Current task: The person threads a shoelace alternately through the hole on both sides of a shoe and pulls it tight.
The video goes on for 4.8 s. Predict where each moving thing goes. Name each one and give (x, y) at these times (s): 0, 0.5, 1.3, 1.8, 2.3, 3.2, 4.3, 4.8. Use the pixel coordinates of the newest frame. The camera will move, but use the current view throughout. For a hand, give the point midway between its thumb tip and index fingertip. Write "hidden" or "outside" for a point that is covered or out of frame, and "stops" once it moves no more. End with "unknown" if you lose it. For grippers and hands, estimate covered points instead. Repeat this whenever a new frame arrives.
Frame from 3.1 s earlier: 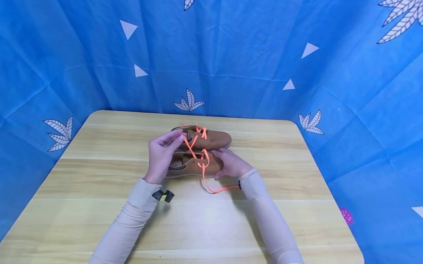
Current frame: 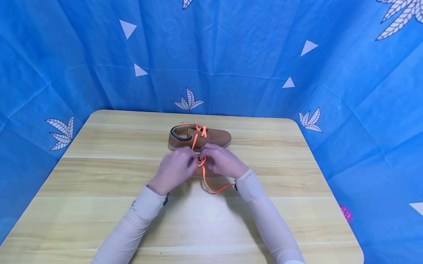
left hand: (192, 163) (190, 158) (187, 166) (185, 167) (186, 170) (185, 168) (171, 137) (165, 143)
right hand: (202, 162) (199, 163) (200, 167) (200, 167) (195, 171) (199, 167) (210, 168) (210, 169)

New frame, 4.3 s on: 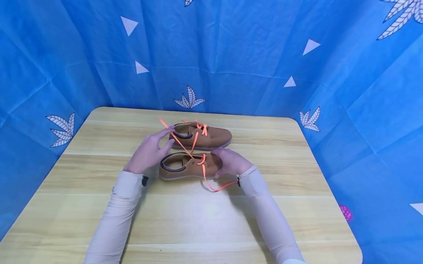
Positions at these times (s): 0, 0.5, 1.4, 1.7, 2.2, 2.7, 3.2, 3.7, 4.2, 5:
orange shoelace: (202, 163) (202, 164) (205, 165) (208, 163) (208, 164) (206, 170) (199, 188) (201, 181) (207, 182) (200, 148)
left hand: (172, 135) (166, 140) (194, 162) (194, 162) (194, 162) (200, 170) (199, 173) (198, 177) (202, 187) (195, 156)
right hand: (210, 166) (210, 167) (220, 172) (231, 161) (230, 165) (224, 195) (211, 194) (216, 173) (215, 172) (194, 155)

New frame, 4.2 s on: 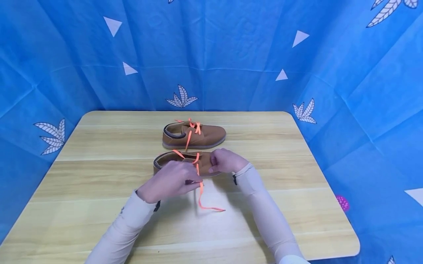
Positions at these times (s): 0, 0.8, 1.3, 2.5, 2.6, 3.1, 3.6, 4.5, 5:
orange shoelace: (200, 182) (190, 148) (201, 141) (203, 161) (204, 161) (206, 163) (205, 165) (206, 168) (200, 163)
brown leather shoe: (192, 164) (187, 169) stops
left hand: (196, 186) (184, 156) (183, 160) (184, 158) (184, 158) (184, 159) (184, 163) (190, 167) (189, 163)
right hand: (209, 171) (184, 155) (193, 106) (188, 136) (191, 138) (191, 145) (190, 151) (188, 154) (192, 151)

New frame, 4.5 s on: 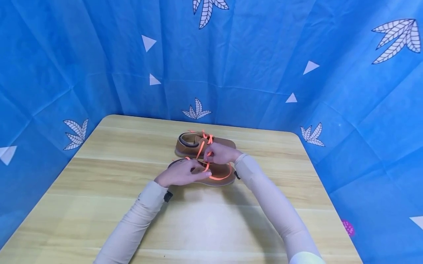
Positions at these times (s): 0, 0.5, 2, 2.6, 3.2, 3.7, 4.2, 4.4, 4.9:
orange shoelace: (217, 177) (213, 171) (206, 167) (204, 168) (204, 169) (203, 170) (202, 172) (202, 170) (203, 169)
left hand: (205, 174) (205, 169) (197, 213) (196, 212) (196, 216) (194, 224) (186, 157) (186, 154) (190, 146)
right hand: (203, 162) (206, 159) (219, 176) (220, 174) (220, 174) (213, 169) stops

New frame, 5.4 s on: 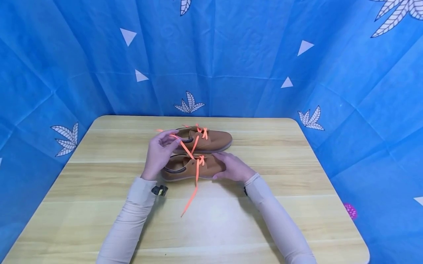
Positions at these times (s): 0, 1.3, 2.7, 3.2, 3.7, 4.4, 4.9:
orange shoelace: (198, 164) (196, 163) (196, 173) (196, 173) (196, 173) (198, 164) (199, 160)
left hand: (177, 136) (186, 156) (188, 154) (189, 154) (192, 154) (188, 140) (171, 112)
right hand: (209, 165) (184, 121) (194, 160) (192, 161) (192, 159) (208, 165) (209, 165)

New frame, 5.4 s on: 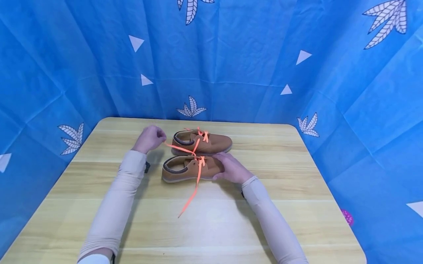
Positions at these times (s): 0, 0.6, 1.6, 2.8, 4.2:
orange shoelace: (200, 163) (200, 167) (201, 166) (199, 172) (199, 160)
left hand: (162, 138) (194, 156) (175, 155) (189, 163) (192, 171)
right hand: (209, 167) (209, 167) (209, 167) (199, 177) (201, 153)

